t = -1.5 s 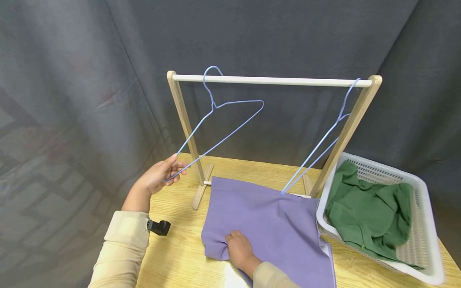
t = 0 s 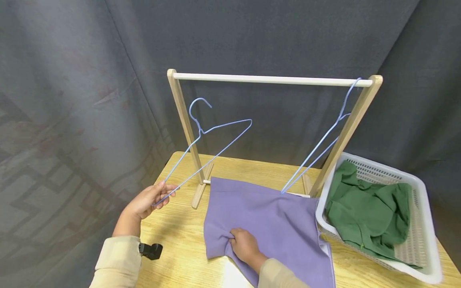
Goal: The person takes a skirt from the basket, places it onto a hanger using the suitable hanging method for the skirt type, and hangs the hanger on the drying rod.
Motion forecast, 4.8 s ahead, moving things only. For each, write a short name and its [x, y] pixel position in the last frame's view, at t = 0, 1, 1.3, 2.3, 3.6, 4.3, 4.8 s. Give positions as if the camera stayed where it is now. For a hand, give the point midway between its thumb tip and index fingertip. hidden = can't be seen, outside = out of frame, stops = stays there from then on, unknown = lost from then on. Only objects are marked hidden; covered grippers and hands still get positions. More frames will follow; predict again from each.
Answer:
light blue wire hanger: [202, 149] [200, 166] [198, 168] [198, 180] [198, 189] stops
purple skirt: [267, 232] [267, 232] [267, 232] [269, 232] [274, 229] [277, 228] [278, 228]
left hand: [172, 187] [171, 200] [171, 204] [172, 214] [178, 226] [179, 231] [179, 234]
right hand: [234, 243] [235, 242] [236, 240] [240, 232] [248, 224] [251, 221] [255, 218]

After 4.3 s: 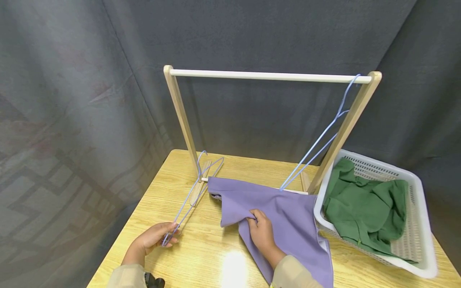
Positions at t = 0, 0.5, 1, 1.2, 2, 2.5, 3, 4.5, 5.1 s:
light blue wire hanger: [197, 189] [197, 190] [197, 191] [198, 191] [202, 192] [204, 193] [207, 194] [216, 199] [221, 201]
left hand: [178, 229] [178, 232] [180, 234] [180, 235] [183, 237] [185, 239] [188, 241] [196, 247] [201, 249]
right hand: [250, 219] [254, 215] [256, 212] [257, 210] [257, 208] [257, 206] [257, 205] [250, 208] [251, 208]

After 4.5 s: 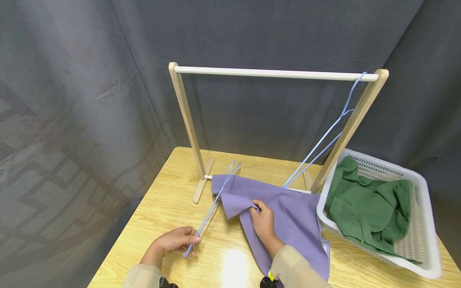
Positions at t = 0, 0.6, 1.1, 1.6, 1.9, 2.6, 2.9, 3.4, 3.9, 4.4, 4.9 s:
light blue wire hanger: [219, 197] [224, 199] [226, 199] [228, 199] [229, 201] [230, 202] [231, 204] stops
purple skirt: [279, 223] [278, 223] [276, 224] [275, 224] [274, 224] [273, 225] [272, 225] [271, 226] [272, 226] [262, 231] [262, 231]
left hand: [199, 243] [204, 246] [206, 247] [208, 249] [209, 250] [209, 251] stops
right hand: [253, 206] [253, 206] [251, 206] [249, 208] [247, 209] [246, 213] [245, 215] [242, 220] [245, 220] [257, 209] [262, 202]

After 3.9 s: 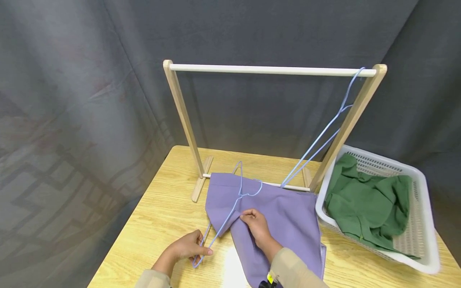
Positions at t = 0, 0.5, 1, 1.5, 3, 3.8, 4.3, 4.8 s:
purple skirt: [271, 224] [261, 229] stops
left hand: [208, 252] [211, 252] [210, 252] [211, 252] [209, 242] [212, 226] [215, 221] [216, 216]
right hand: [244, 218] [256, 207] [260, 200] [263, 197] [264, 194] [264, 198] stops

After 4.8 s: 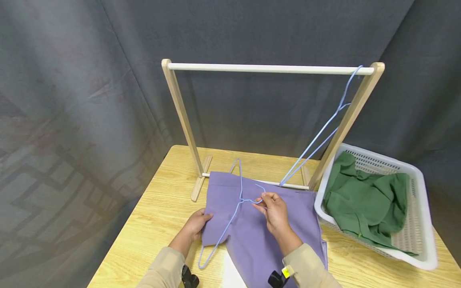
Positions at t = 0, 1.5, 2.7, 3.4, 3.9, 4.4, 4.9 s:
light blue wire hanger: [233, 207] [236, 210] [240, 211] [242, 211] stops
purple skirt: [261, 229] [258, 230] [254, 229] [251, 230] stops
left hand: [215, 216] [217, 208] [206, 202] [199, 198] [193, 197] [191, 197] [187, 208]
right hand: [265, 196] [272, 195] [277, 196] [281, 196] [285, 196] stops

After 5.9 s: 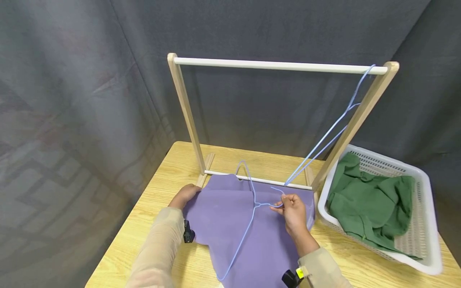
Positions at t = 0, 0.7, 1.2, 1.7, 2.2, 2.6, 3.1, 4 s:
purple skirt: [251, 230] [251, 229] [251, 230] [250, 229] [249, 228] [245, 226] [243, 227] [241, 230]
left hand: [202, 190] [204, 191] [209, 184] [216, 178] [212, 169] [206, 163] [200, 163] [195, 179]
right hand: [287, 199] [286, 202] [285, 203] [285, 203] [290, 202] [294, 200] [298, 199] [299, 196]

